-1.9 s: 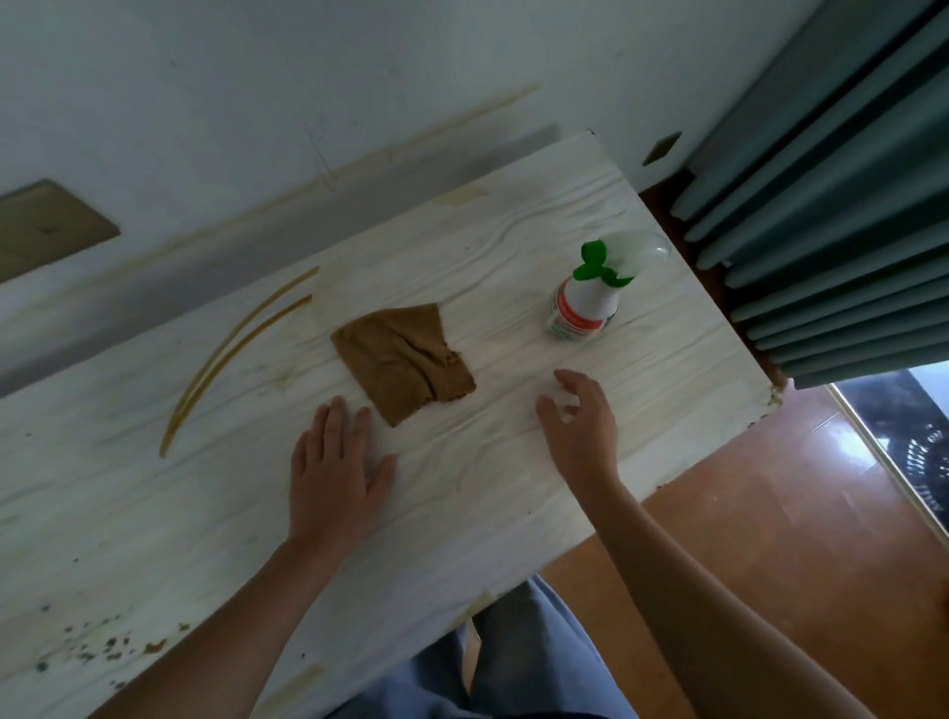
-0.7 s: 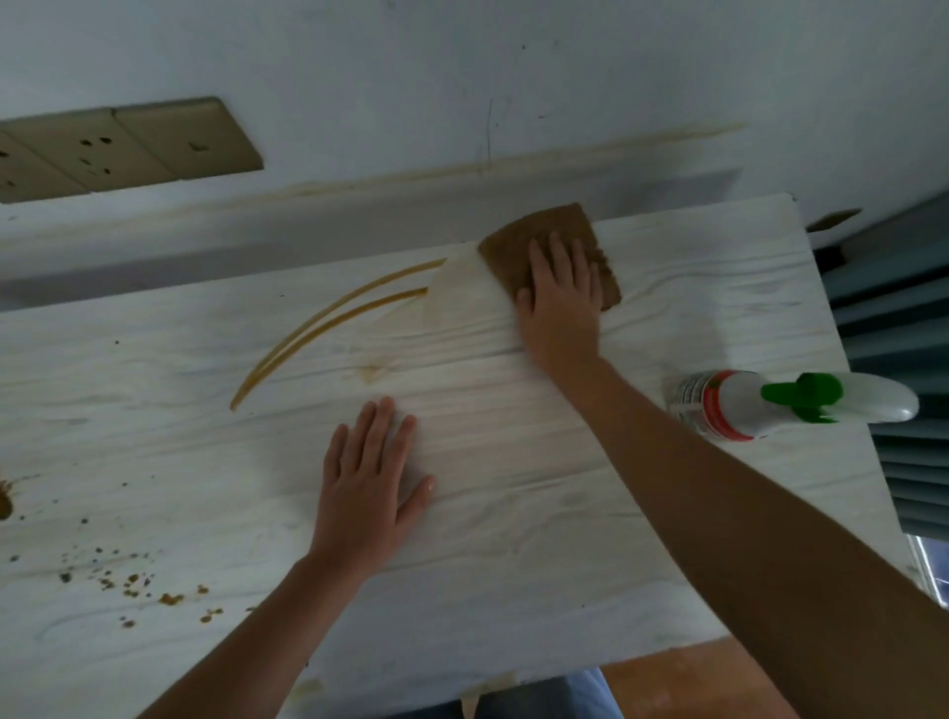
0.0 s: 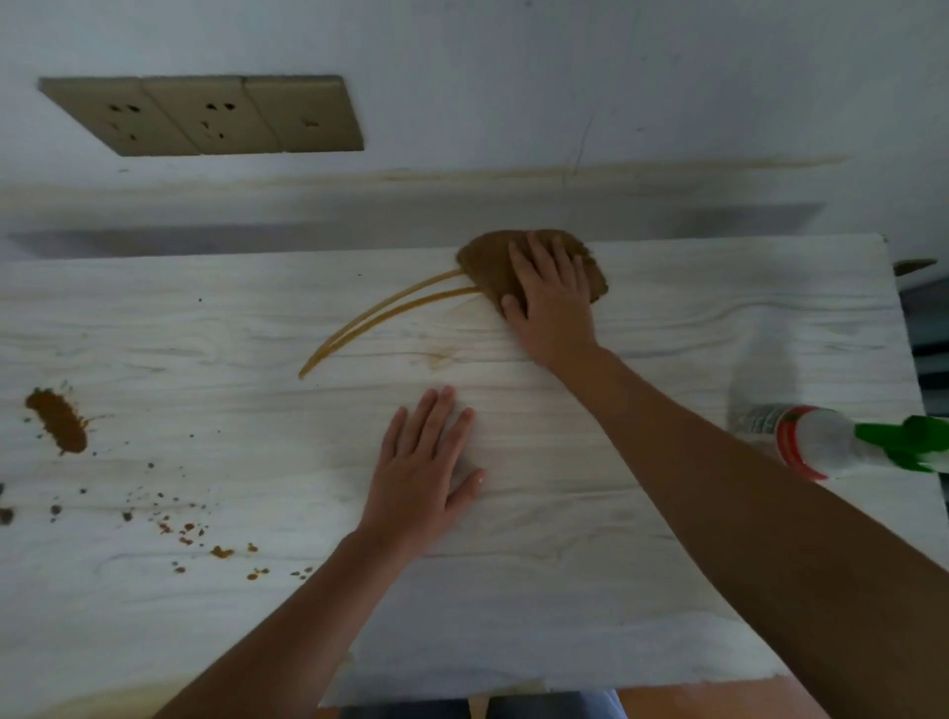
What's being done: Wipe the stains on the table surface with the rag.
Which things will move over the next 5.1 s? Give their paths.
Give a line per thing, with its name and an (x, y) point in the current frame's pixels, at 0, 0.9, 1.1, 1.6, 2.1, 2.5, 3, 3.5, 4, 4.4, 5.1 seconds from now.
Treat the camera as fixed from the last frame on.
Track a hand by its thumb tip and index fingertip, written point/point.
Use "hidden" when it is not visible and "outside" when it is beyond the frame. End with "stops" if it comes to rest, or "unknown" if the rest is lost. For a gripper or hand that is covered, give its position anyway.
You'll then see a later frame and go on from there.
brown square rag: (531, 271) (475, 301) (388, 287) (398, 424) (410, 286) (418, 451) (358, 280) (343, 372) (378, 332) (379, 343) (571, 398)
left hand: (476, 466)/(461, 410) (294, 452)/(261, 412) (296, 457)/(261, 413) (259, 451)/(233, 404) (276, 450)/(250, 401) (273, 449)/(246, 398) (274, 448)/(246, 398) (274, 449)/(247, 398) (272, 449)/(246, 399) (277, 448)/(251, 402) (385, 487)/(351, 438)
right hand: (507, 298)/(518, 246) (451, 327)/(471, 276) (367, 324)/(373, 271) (384, 469)/(396, 406) (383, 313)/(411, 266) (399, 507)/(422, 450) (333, 300)/(348, 254) (329, 416)/(329, 363) (353, 367)/(366, 313) (350, 381)/(368, 329) (541, 425)/(567, 373)

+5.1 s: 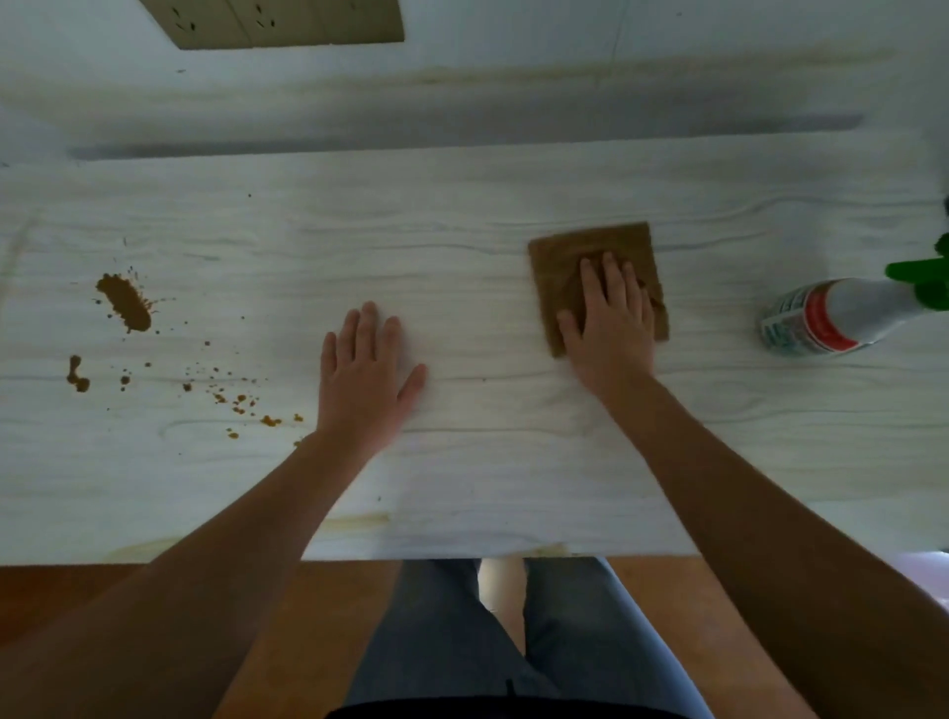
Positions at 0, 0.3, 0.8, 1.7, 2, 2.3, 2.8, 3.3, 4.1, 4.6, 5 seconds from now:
brown square rag: (598, 288) (611, 250) (773, 473) (513, 461) (508, 396) (518, 308) (642, 483) (617, 503) (667, 494) (344, 472) (281, 464)
left hand: (418, 367)/(386, 324) (491, 398)/(459, 353) (509, 423)/(472, 372) (427, 389)/(409, 335) (389, 381)/(378, 328) (389, 380)/(379, 328) (434, 394)/(418, 344) (519, 483)/(508, 427) (460, 469)/(452, 416) (146, 503)/(135, 450) (114, 501)/(104, 456)
right hand: (568, 313)/(594, 264) (582, 283)/(601, 239) (742, 512)/(771, 460) (476, 505)/(490, 447) (473, 427)/(494, 374) (478, 334)/(506, 288) (606, 509)/(643, 461) (583, 544)/(602, 488) (631, 513)/(658, 466) (315, 494)/(335, 444) (259, 494)/(280, 440)

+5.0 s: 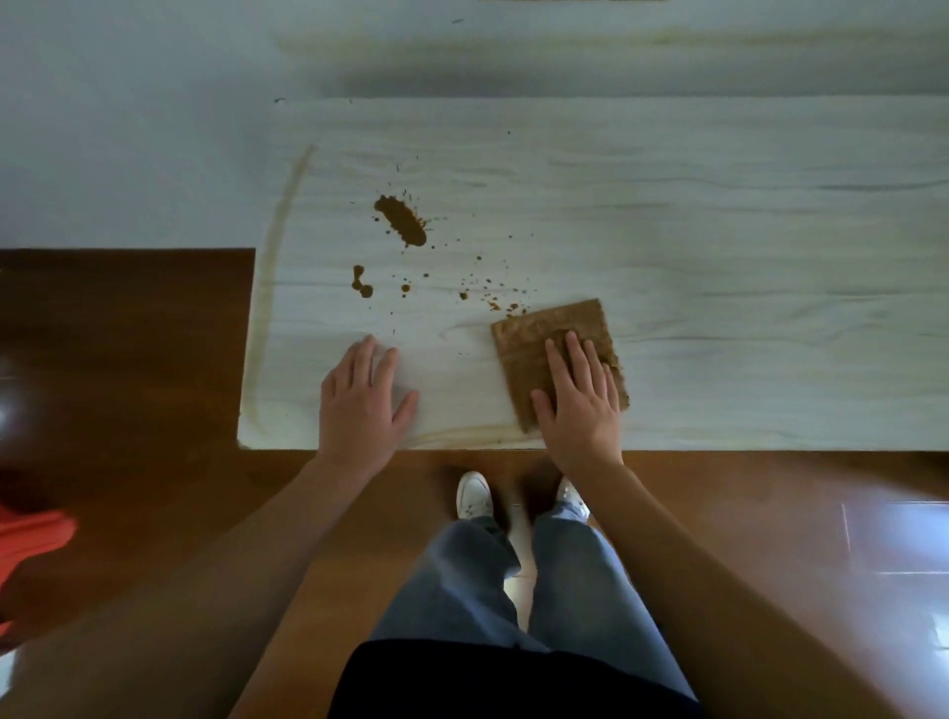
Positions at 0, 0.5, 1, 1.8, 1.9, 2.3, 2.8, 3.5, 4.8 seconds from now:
brown square rag: (560, 363) (532, 239) (526, 331) (486, 280) (487, 256) (436, 160) (519, 204) (500, 288) (466, 155)
left hand: (412, 392)/(389, 356) (410, 386)/(388, 351) (403, 377)/(370, 346) (384, 369)/(354, 336) stops
right hand: (540, 390)/(556, 343) (509, 261)/(521, 218) (518, 365)/(517, 319) (474, 312)/(478, 265) (473, 286)/(477, 240) (417, 188)/(417, 150) (508, 235)/(508, 195) (490, 328)/(483, 285) (447, 177)/(443, 142)

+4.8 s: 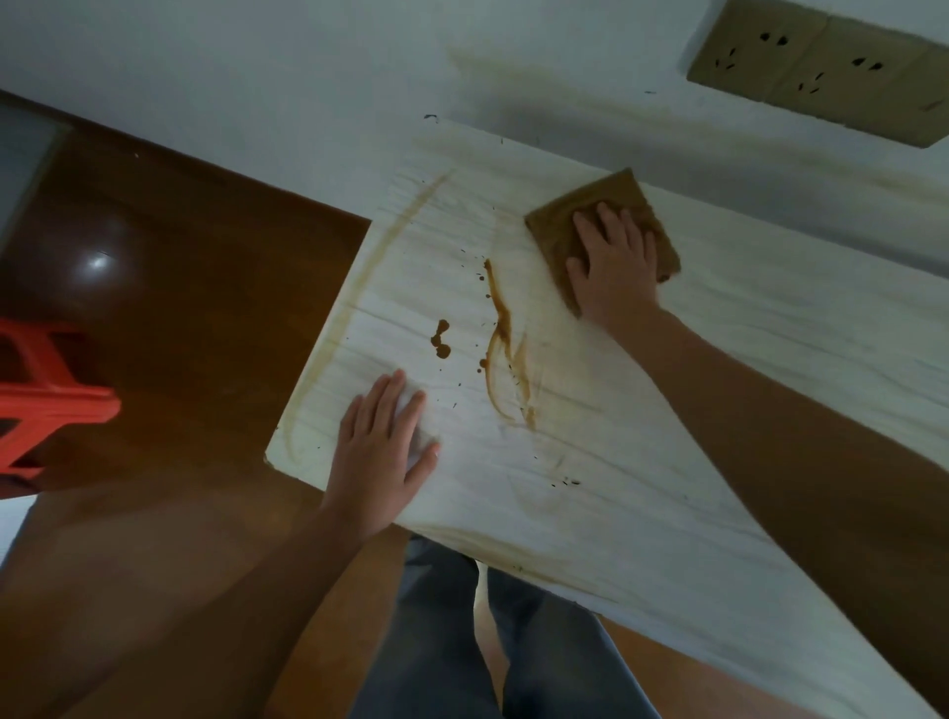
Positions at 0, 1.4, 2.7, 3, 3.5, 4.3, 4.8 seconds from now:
brown square rag: (603, 242) (492, 486) (795, 630) (807, 637) (717, 622) (406, 482) (463, 409)
left hand: (434, 440)/(415, 394) (402, 460)/(413, 400) (417, 467)/(415, 404) (418, 472)/(414, 406) (409, 477)/(412, 410) (345, 430)/(378, 385) (365, 413)/(382, 362)
right hand: (573, 259)/(584, 218) (460, 522)/(481, 476) (754, 646)/(804, 616) (768, 653)/(817, 625) (669, 632)/(720, 603) (371, 495)/(423, 467) (431, 418)/(472, 382)

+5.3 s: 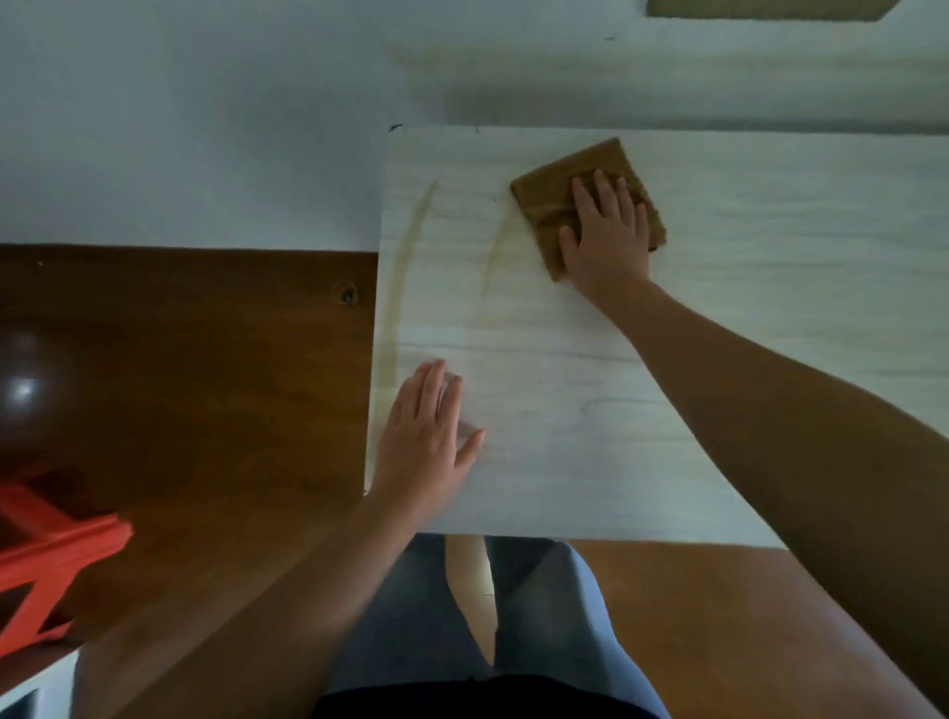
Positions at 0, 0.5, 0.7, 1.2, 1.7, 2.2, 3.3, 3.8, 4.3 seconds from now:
brown square rag: (589, 208) (624, 294) (617, 349) (521, 193) (618, 245) (540, 287) (704, 206) (512, 246) (702, 241)
left hand: (479, 428)/(450, 377) (485, 415)/(459, 362) (487, 412)/(458, 363) (487, 413)/(459, 363) (485, 412)/(460, 360) (485, 415)/(462, 364) (491, 410)/(462, 363) stops
right hand: (567, 228)/(582, 185) (599, 325)/(623, 276) (596, 386)/(618, 333) (494, 227)/(504, 180) (597, 279)/(610, 226) (527, 330)/(525, 282) (671, 237)/(700, 193) (510, 282)/(503, 236) (679, 290)/(702, 243)

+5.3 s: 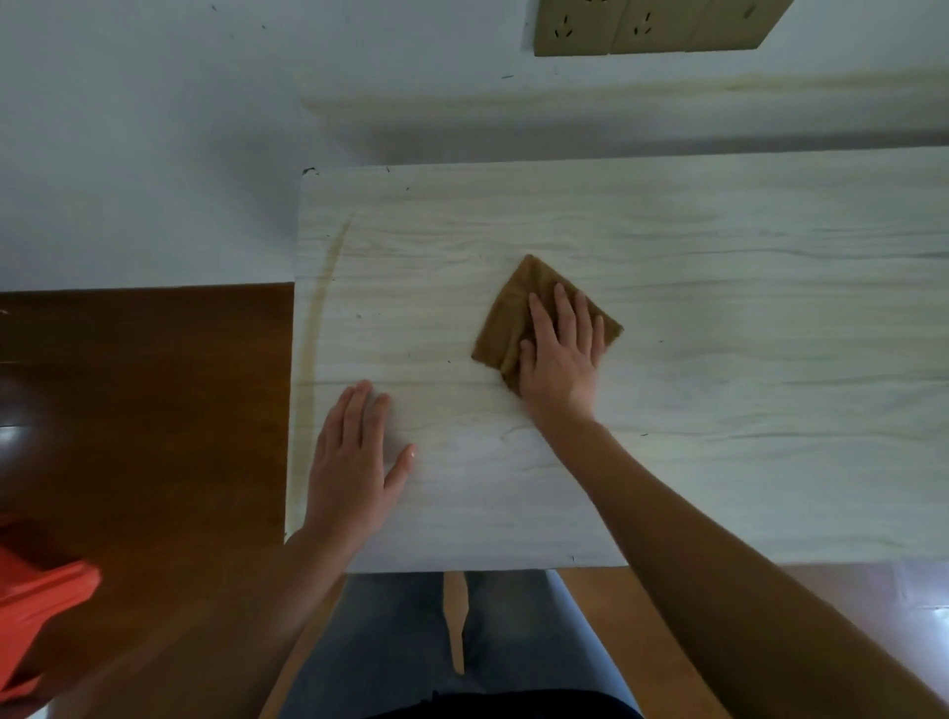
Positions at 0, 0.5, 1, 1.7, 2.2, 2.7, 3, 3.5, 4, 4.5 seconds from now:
brown square rag: (546, 326) (528, 396) (432, 279) (429, 292) (341, 317) (375, 410) (343, 388) (384, 540) (344, 513) (479, 510)
left hand: (408, 445)/(377, 397) (408, 444)/(377, 400) (409, 443)/(379, 397) (407, 472)/(384, 432) (346, 483)/(333, 455) (321, 518)/(299, 466) (287, 530)/(271, 481) (288, 502)/(285, 450) (295, 464)/(296, 419) (331, 479)/(331, 425)
right hand: (531, 341)/(538, 300) (532, 466)/(537, 415) (410, 305)/(403, 260) (416, 319)/(404, 276) (314, 348)/(307, 303) (351, 439)/(342, 389) (313, 421)/(312, 371) (363, 573)/(363, 517) (315, 537)/(327, 482) (460, 523)/(483, 475)

